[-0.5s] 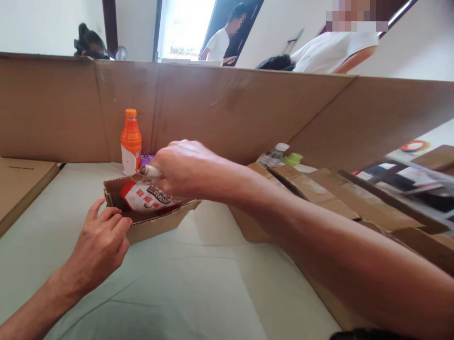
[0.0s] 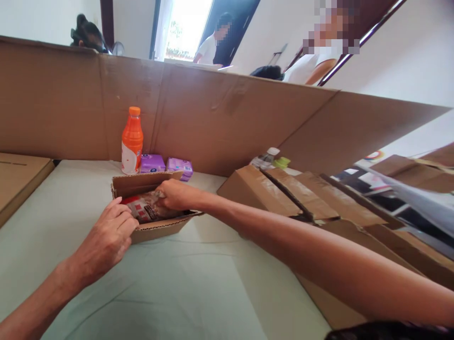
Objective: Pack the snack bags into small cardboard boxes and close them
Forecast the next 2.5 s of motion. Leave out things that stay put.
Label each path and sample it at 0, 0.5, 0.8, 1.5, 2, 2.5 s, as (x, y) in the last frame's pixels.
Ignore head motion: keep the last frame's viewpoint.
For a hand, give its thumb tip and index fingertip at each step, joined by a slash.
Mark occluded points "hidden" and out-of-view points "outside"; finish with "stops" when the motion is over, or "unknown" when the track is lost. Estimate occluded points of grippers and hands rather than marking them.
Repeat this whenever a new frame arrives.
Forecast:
small cardboard box: (152, 213) (151, 213) (153, 219) (158, 218) (155, 212) (348, 315)
left hand: (124, 231)/(137, 234) (123, 229)/(135, 230) (112, 227)/(122, 226) (127, 203)/(125, 185) (129, 204)/(134, 195) (286, 242)/(281, 228)
right hand: (162, 205)/(159, 207) (164, 203)/(158, 199) (173, 195)/(173, 188) (184, 210)/(172, 193) (180, 230)/(174, 199) outside

